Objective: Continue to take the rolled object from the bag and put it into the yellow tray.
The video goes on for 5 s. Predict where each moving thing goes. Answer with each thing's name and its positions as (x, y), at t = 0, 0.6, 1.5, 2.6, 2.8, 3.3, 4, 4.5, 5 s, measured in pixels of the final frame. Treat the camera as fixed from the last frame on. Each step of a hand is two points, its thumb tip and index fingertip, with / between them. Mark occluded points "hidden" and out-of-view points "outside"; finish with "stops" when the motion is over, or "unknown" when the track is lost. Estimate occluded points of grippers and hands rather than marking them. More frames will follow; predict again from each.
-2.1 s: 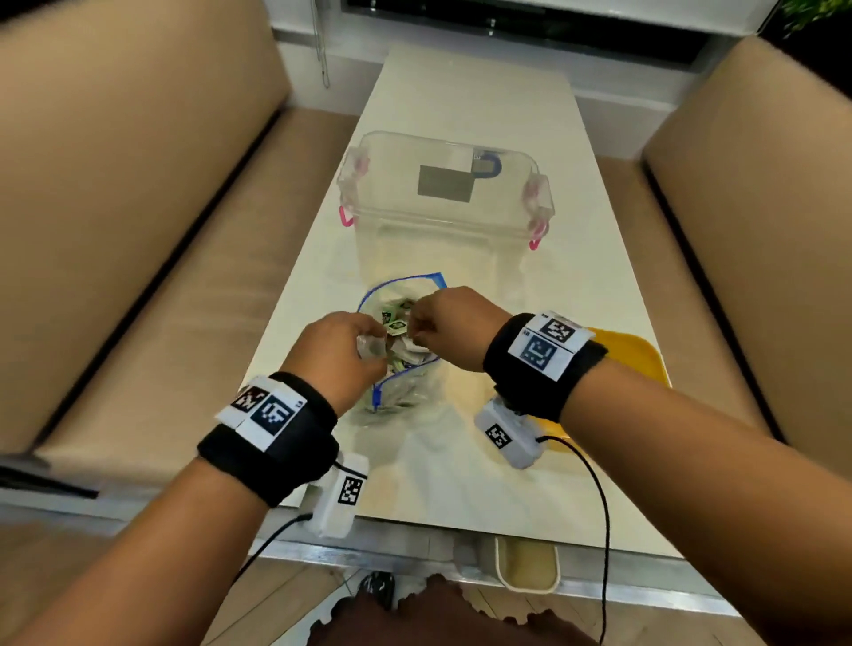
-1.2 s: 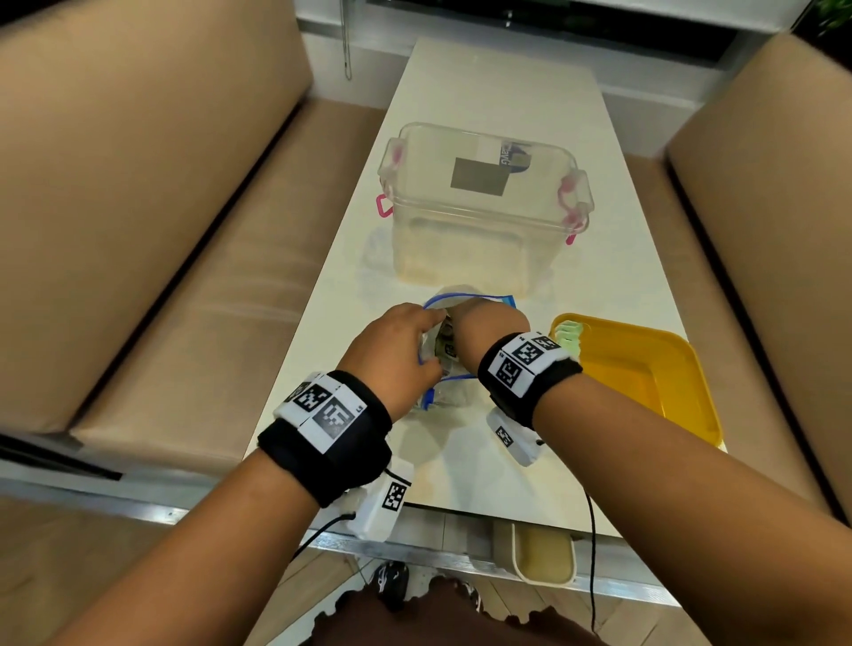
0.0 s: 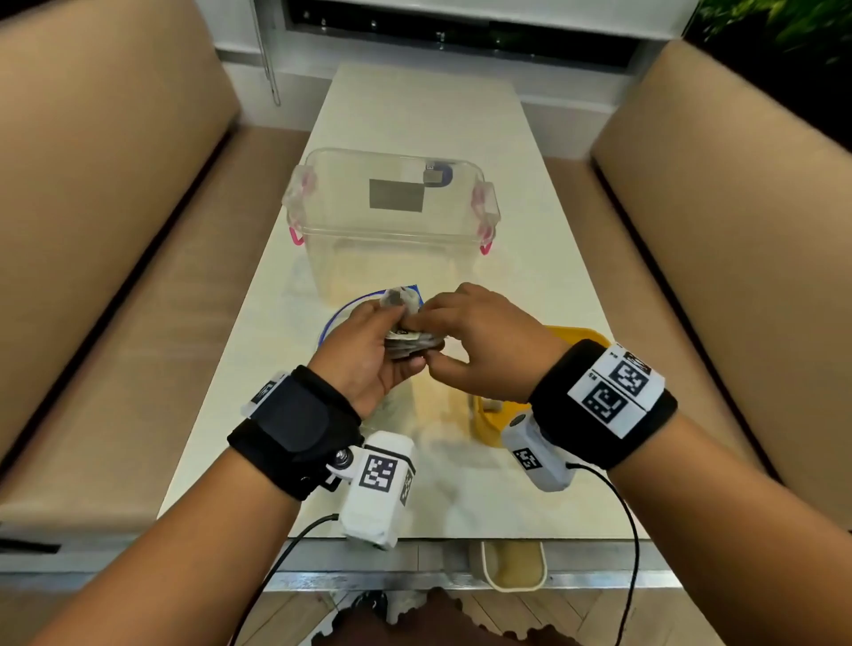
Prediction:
bunch of green-tagged tea bags: (406, 328) (419, 350) (428, 354) (431, 350) (427, 355) (430, 361) (410, 375) (416, 370) (429, 362)
green-tagged tea bag: hidden (440, 304) (452, 312) (467, 283) (475, 295) (491, 311) (496, 394) (503, 396) (503, 396)
left hand: (404, 299)/(418, 300) (415, 310)/(417, 298) (440, 313)/(442, 320) (447, 315)/(452, 317) (447, 322)/(449, 328) (447, 329)/(454, 325) (430, 345)/(436, 340) (424, 332)/(427, 337) (436, 329)/(438, 325)
right hand: (422, 350)/(396, 331) (442, 305)/(445, 310) (449, 292)/(448, 296) (471, 307)/(473, 304) (470, 293)/(472, 277) (505, 296)/(494, 295) (501, 377)/(505, 378) (470, 340)/(478, 346) (447, 336)/(453, 341)

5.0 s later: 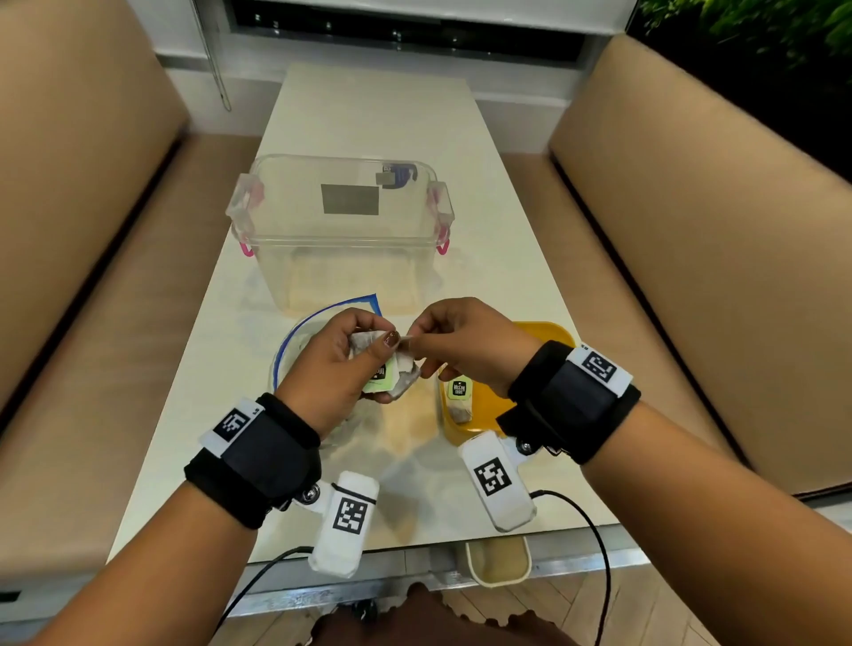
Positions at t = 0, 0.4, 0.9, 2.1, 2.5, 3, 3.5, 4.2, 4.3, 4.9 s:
bunch of green-tagged tea bags: (386, 369) (386, 368) (396, 396) (397, 394) (391, 399) (390, 394) (384, 360) (431, 391) (429, 402) (434, 418)
green-tagged tea bag: hidden (401, 304) (418, 358) (474, 376) (462, 405) (467, 413) (467, 413) (467, 413) (467, 413) hidden
green-tagged tea bag: hidden hidden hidden hidden hidden hidden (430, 356) (475, 357) (488, 376) (472, 416)
left hand: (391, 335)/(392, 331) (381, 332)/(384, 326) (402, 359)/(408, 366) (400, 358)/(411, 356) (395, 363)/(405, 360) (391, 357)/(400, 354) (395, 332)/(400, 325) (447, 365)/(449, 359) (445, 378)/(445, 378) (445, 393)/(440, 394)
right hand: (402, 342)/(410, 346) (425, 306)/(435, 305) (404, 340)/(414, 336) (476, 354)/(475, 355) (459, 388)/(460, 389) (428, 345)/(442, 354) (438, 347)/(438, 341) (484, 358)/(485, 357) (492, 377)/(493, 375) (476, 418)/(478, 413)

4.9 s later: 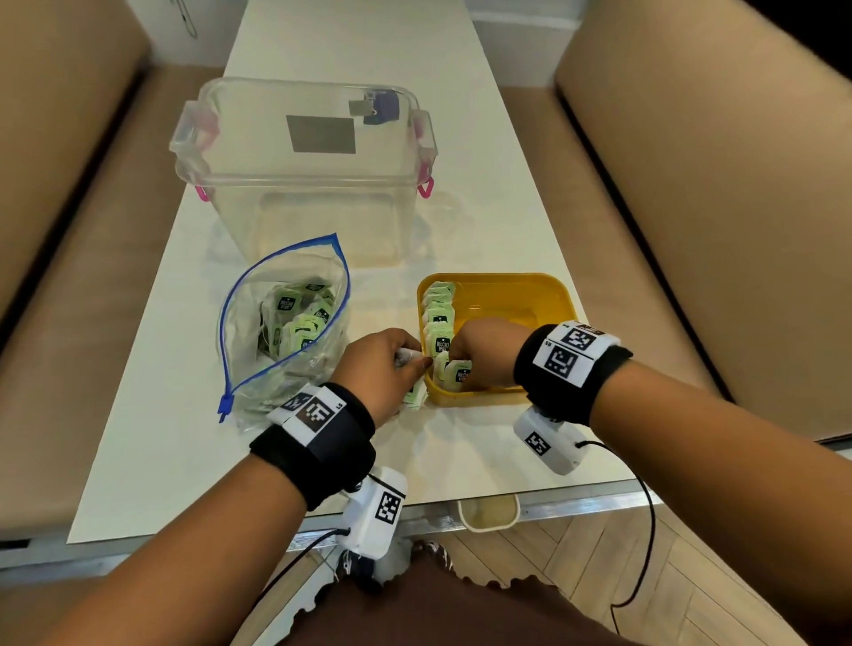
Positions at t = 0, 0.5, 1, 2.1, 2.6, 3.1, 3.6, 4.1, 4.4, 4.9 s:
bunch of green-tagged tea bags: (414, 378) (414, 379) (414, 379) (404, 341) (402, 359) (394, 374) (393, 365) (406, 374) (406, 379) (410, 387)
green-tagged tea bag: (457, 376) (449, 360) (444, 368) (443, 371) (443, 371) (443, 371) (443, 371) (443, 371) hidden hidden
green-tagged tea bag: hidden hidden hidden (402, 303) (430, 317) (431, 318) (418, 298) (433, 315) (453, 363) (448, 378)
left hand: (426, 353)/(421, 353) (425, 353)/(422, 352) (427, 354)/(422, 353) (421, 289)/(402, 314) (410, 298)/(404, 331) (424, 339)/(418, 333) (415, 326)/(414, 327) (430, 335)/(424, 338) (421, 340)/(407, 337) (423, 346)/(413, 342)
right hand: (460, 378)/(463, 373) (449, 373)/(457, 337) (442, 363)/(456, 356) (418, 329)/(412, 305) (428, 308)/(434, 306) (435, 305)/(435, 300) (430, 317)/(428, 290) (434, 309)/(435, 300) (461, 355)/(461, 352) (450, 376)/(452, 376)

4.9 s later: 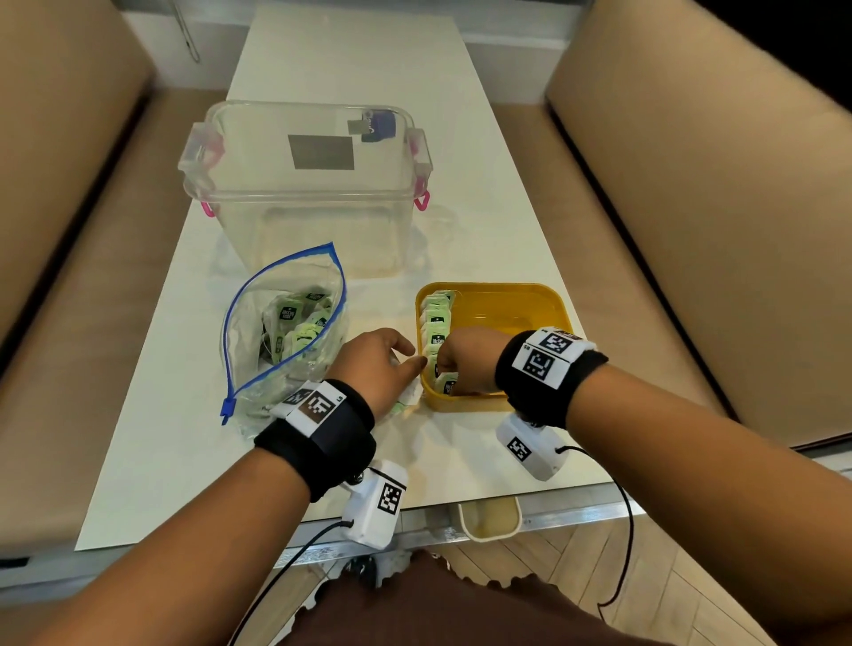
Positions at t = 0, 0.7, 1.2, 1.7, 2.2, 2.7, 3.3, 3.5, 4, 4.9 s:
bunch of green-tagged tea bags: (409, 392) (409, 393) (410, 393) (402, 371) (388, 349) hidden hidden hidden hidden hidden
green-tagged tea bag: hidden hidden hidden hidden (394, 342) (437, 310) (455, 375) stops
green-tagged tea bag: hidden hidden hidden hidden hidden (395, 384) (407, 395) (411, 397) (412, 397) (418, 327)
left hand: (421, 351)/(411, 348) (423, 351)/(412, 348) (424, 353)/(413, 350) (398, 300)/(409, 333) (369, 268)/(408, 318) (420, 322)/(421, 327) (428, 343)/(410, 325) (425, 349)/(414, 332) (425, 347)/(418, 332) (407, 313)/(400, 278)
right hand: (448, 381)/(450, 381) (441, 357)/(450, 322) (436, 335)/(465, 300) (448, 306)/(438, 300) (411, 346)/(397, 340) (451, 292)/(440, 288) (455, 382)/(455, 377) (455, 386)/(447, 378) (449, 387)/(456, 374) (425, 311)/(448, 338)

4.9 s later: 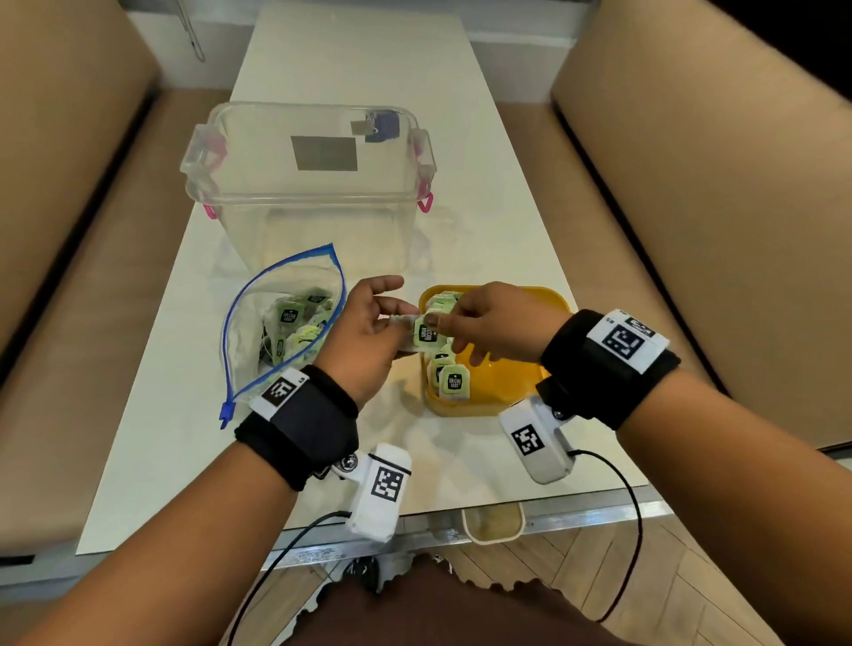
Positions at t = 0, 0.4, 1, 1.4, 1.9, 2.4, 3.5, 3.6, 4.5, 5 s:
clear zip bag with blue seal: (284, 332) (284, 332) (284, 332) (284, 332) (284, 332) (284, 332) (284, 332) (284, 332) (290, 360) (289, 364)
green-tagged tea bag: (421, 333) (446, 314) (472, 365) (469, 386) (453, 384) stops
left hand: (409, 317)/(403, 282) (417, 319)/(422, 301) (415, 336)/(412, 322) (418, 350)/(420, 334) (421, 353)/(422, 336) (425, 351)/(423, 335) (436, 335)/(424, 312) (445, 308)/(440, 287) (262, 375)/(284, 311) (254, 374)/(282, 311)
right hand: (427, 315)/(451, 343) (453, 296)/(442, 298) (473, 366)/(477, 365) (467, 388)/(452, 378) (447, 390)/(444, 380) (449, 383)/(460, 372) (450, 321)/(463, 311) (440, 300)/(448, 292) (320, 346)/(319, 354) (300, 378)/(306, 363)

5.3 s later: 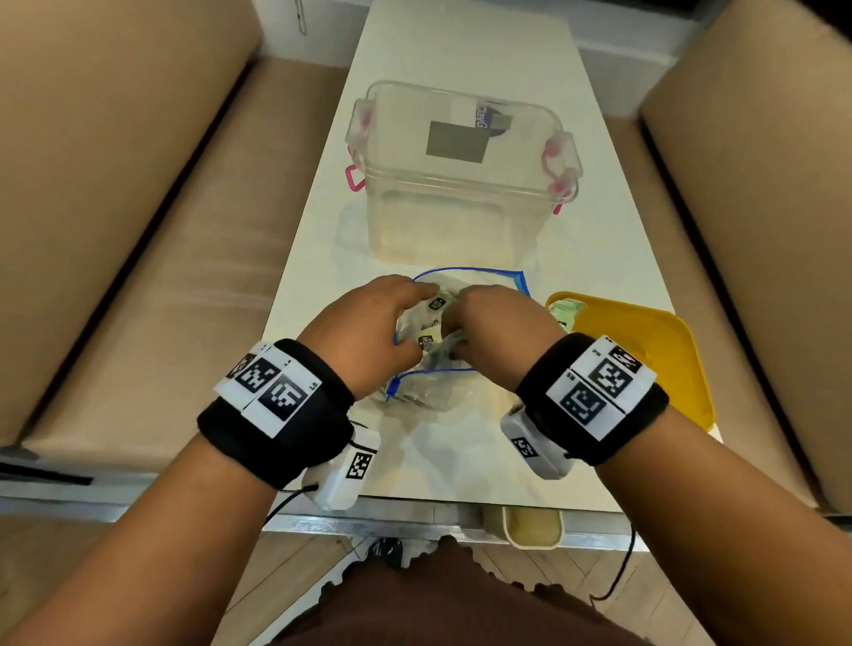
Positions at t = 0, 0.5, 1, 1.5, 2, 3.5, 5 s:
clear zip bag with blue seal: (447, 338) (465, 322) stops
small bunch of green-tagged tea bags: (429, 324) (529, 314) (598, 328) (599, 334) (568, 315) (535, 323) (574, 315)
green-tagged tea bag: hidden hidden hidden hidden (623, 303) (566, 386) (601, 383)
left hand: (412, 340)/(438, 286) (547, 210)/(556, 245) (602, 284)/(606, 297) (605, 284)/(607, 295) (577, 283)/(581, 261) (566, 318)/(555, 321) (616, 310)/(605, 303)
right hand: (455, 336)/(442, 334) (534, 302)/(531, 293) (609, 324)/(613, 280) (607, 321)/(621, 305) (635, 296)/(640, 297) (588, 368)/(575, 368) (637, 297)/(628, 291)

